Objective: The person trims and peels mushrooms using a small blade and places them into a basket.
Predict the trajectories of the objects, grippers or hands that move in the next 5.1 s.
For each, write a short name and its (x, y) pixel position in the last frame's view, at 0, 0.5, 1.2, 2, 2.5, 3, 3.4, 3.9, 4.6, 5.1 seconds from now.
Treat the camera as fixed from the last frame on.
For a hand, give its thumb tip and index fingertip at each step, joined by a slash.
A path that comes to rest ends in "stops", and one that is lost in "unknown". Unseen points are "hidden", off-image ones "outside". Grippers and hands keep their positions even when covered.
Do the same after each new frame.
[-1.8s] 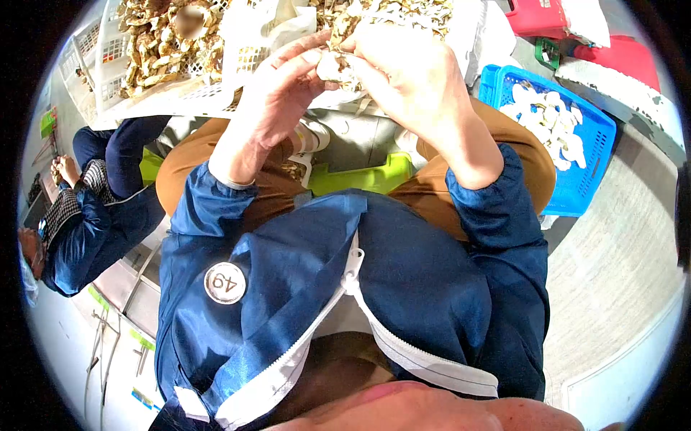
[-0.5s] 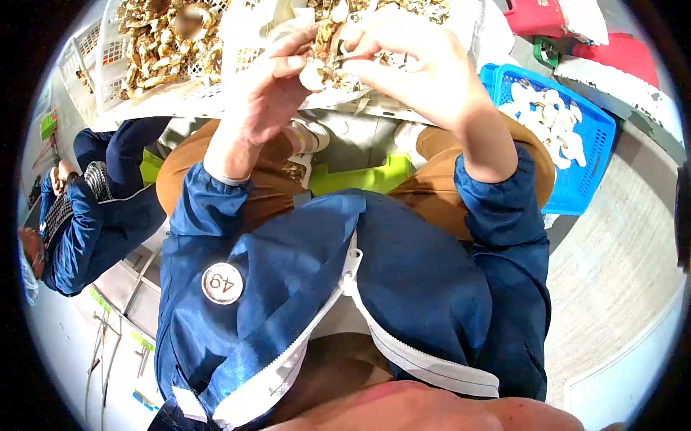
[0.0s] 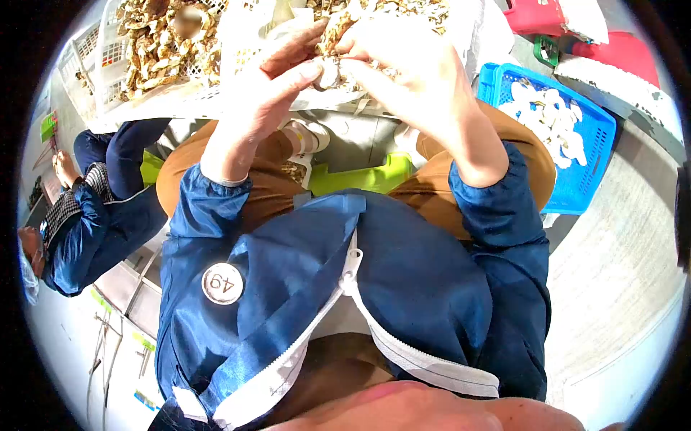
slender curved mushroom: (330, 52) (315, 56) (337, 62) (327, 61) (316, 56) (321, 49) (325, 61) (331, 86) (326, 70) (323, 60)
small metal blade: (336, 58) (340, 67) (346, 81) (334, 72) (339, 64) (344, 56) (343, 70) (342, 85) (338, 67) (342, 52)
left hand: (316, 67)/(323, 27) (289, 60)/(321, 30) (328, 98)/(331, 34) (316, 87)/(322, 31) (301, 69)/(314, 32) (329, 83)/(322, 25) (332, 98)/(332, 40) (334, 106)/(348, 48) (332, 94)/(333, 45) (323, 85)/(319, 38)
right hand: (352, 72)/(355, 55) (430, 4)/(441, 4) (372, 86)/(369, 75) (354, 77)/(356, 66) (413, 3)/outside (369, 59)/(377, 58) (366, 73)/(362, 68) (362, 83)/(362, 78) (354, 66)/(353, 61) (357, 55)/(354, 57)

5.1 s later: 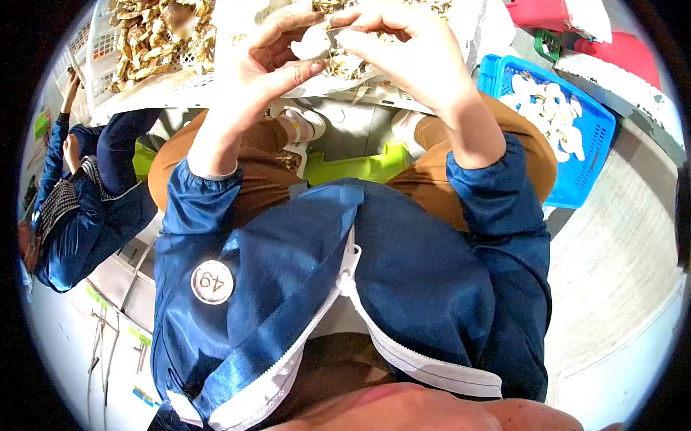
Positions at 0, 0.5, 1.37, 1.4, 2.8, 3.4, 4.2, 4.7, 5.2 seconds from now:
slender curved mushroom: (314, 42) (313, 42) (286, 16) (287, 18) (304, 23) (318, 28) (590, 143) hidden hidden
small metal blade: (334, 31) (324, 30) (340, 12) (333, 19) hidden hidden hidden hidden hidden
left hand: (314, 68)/(311, 20) (319, 67)/(316, 18) (264, 42)/(272, 3) (265, 44)/(275, 3) (282, 50)/(289, 11) (313, 63)/(310, 13) (582, 157)/(586, 118) (646, 129)/(654, 91) (415, 44)/(421, 17)
right hand: (349, 34)/(346, 37) (340, 32)/(337, 31) (368, 10)/(374, 7) (355, 18)/(362, 15) outside (363, 12)/(367, 12) (418, 27)/(421, 17) (508, 18)/(509, 18) (546, 11)/(549, 14)

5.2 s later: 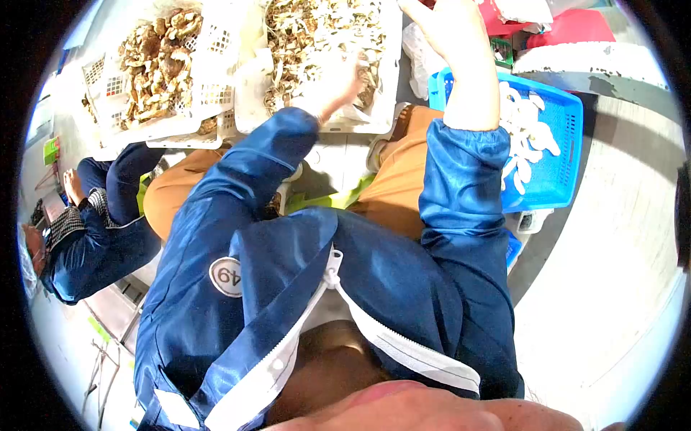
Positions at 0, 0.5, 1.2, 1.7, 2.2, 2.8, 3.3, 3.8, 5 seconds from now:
thick-stemmed mushroom: hidden hidden hidden (211, 46) (211, 46) (209, 48) (198, 57) (242, 40) (261, 62)
small metal blade: hidden hidden (329, 27) (297, 25) (294, 30) (283, 32) (237, 24) (270, 34) (272, 41)
left hand: (356, 75)/(357, 50) (359, 119)/(368, 101) (306, 109)/(307, 98) (192, 41)/(193, 31) (211, 45)/(204, 30) (209, 71)/(212, 45) (178, 56)/(205, 41) (221, 40)/(252, 28) (243, 58)/(252, 32)
right hand: outside/(418, 1) outside (333, 29)/(348, 26) (298, 26)/(311, 24) (296, 30)/(307, 28) (285, 31)/(297, 29) (239, 29)/(248, 23) (270, 36)/(276, 35) (279, 42)/(281, 39)

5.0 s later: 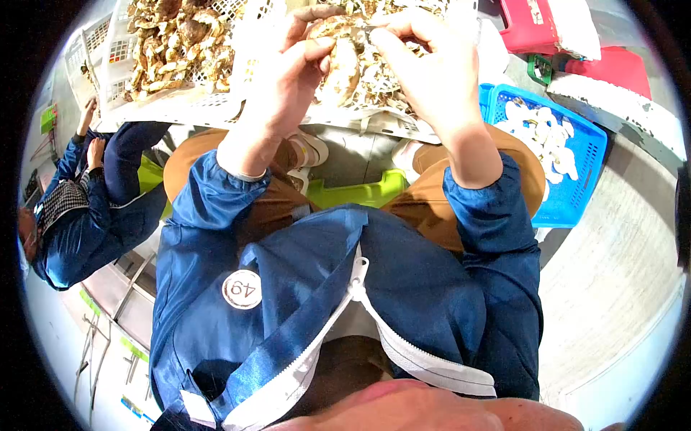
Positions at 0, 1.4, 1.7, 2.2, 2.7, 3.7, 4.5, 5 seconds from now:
thick-stemmed mushroom: (342, 54) (339, 51) (338, 51) (337, 53) (322, 53) (332, 61) (334, 54) (334, 55)
small metal blade: (368, 32) hidden (356, 41) (362, 34) (367, 43) (368, 43) (362, 52) (357, 49)
left hand: (322, 44)/(332, 9) (335, 54)/(346, 21) (332, 52)/(344, 23) (326, 56)/(345, 30) (310, 54)/(334, 32) (330, 57)/(350, 40) (334, 60)/(342, 35) (335, 61)/(337, 34)
right hand: (379, 37)/(380, 33) (370, 35)/(376, 38) (370, 36)/(377, 39) (375, 37)/(378, 37) (387, 38)/(396, 39) (374, 50)/(379, 45) (375, 60)/(379, 56) (369, 54)/(374, 50)

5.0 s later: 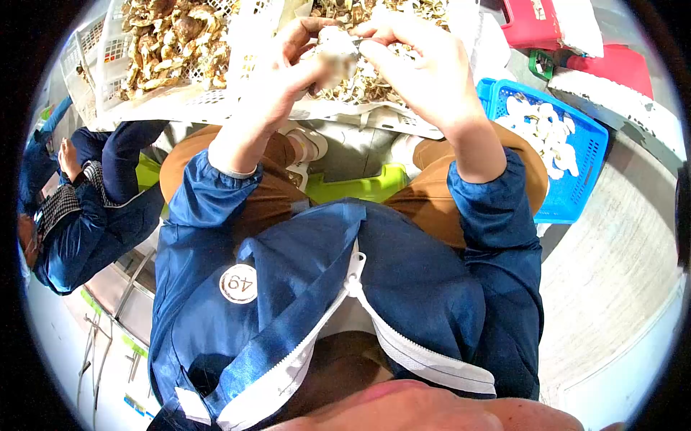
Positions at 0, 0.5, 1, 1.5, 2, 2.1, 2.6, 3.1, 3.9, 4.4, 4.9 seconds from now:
thick-stemmed mushroom: (333, 50) (319, 50) (326, 53) (325, 53) (339, 54) (336, 52) (335, 61) (328, 56) (338, 60) (325, 60) (329, 67)
left hand: (333, 56)/(336, 28) (309, 44)/(321, 37) (316, 48)/(331, 41) (309, 56)/(340, 41) (325, 51)/(336, 40) (328, 50)/(341, 34) (328, 51)/(346, 37) (312, 43)/(332, 32) (319, 44)/(342, 36) (307, 43)/(335, 43) (315, 45)/(344, 47)
right hand: (369, 49)/(374, 45) (366, 39)/(372, 35) (363, 45)/(363, 35) (412, 26)/(413, 26) (365, 44)/(374, 43) (361, 44)/(371, 44) (372, 40)/(370, 31) (379, 40)/(390, 41) (371, 38)/(370, 30) (402, 29)/(409, 27) (361, 48)/(370, 50)

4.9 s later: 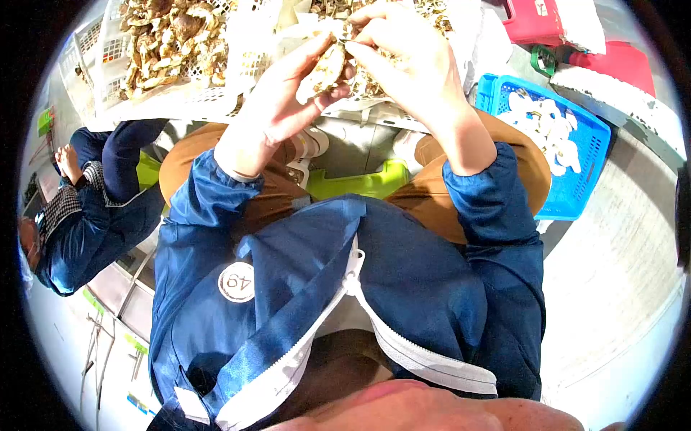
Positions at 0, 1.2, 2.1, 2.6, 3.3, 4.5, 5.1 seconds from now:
thick-stemmed mushroom: (328, 62) (328, 39) (329, 43) (326, 41) (331, 44) (337, 52) (335, 49)
small metal blade: (343, 40) (362, 42) (369, 26) (349, 45) (351, 39) (351, 42) (368, 30)
left hand: (314, 41)/(343, 42) (332, 63)/(338, 36) (332, 66)/(334, 19) (327, 64)/(322, 15) (331, 61)/(331, 17) (327, 66)/(337, 27) (328, 68)/(334, 22)
right hand: (360, 43)/(369, 45) (377, 52)/(383, 49) (385, 20)/(391, 16) (366, 56)/(368, 48) (364, 56)/(366, 47) (359, 53)/(360, 42) (378, 39)/(382, 31)

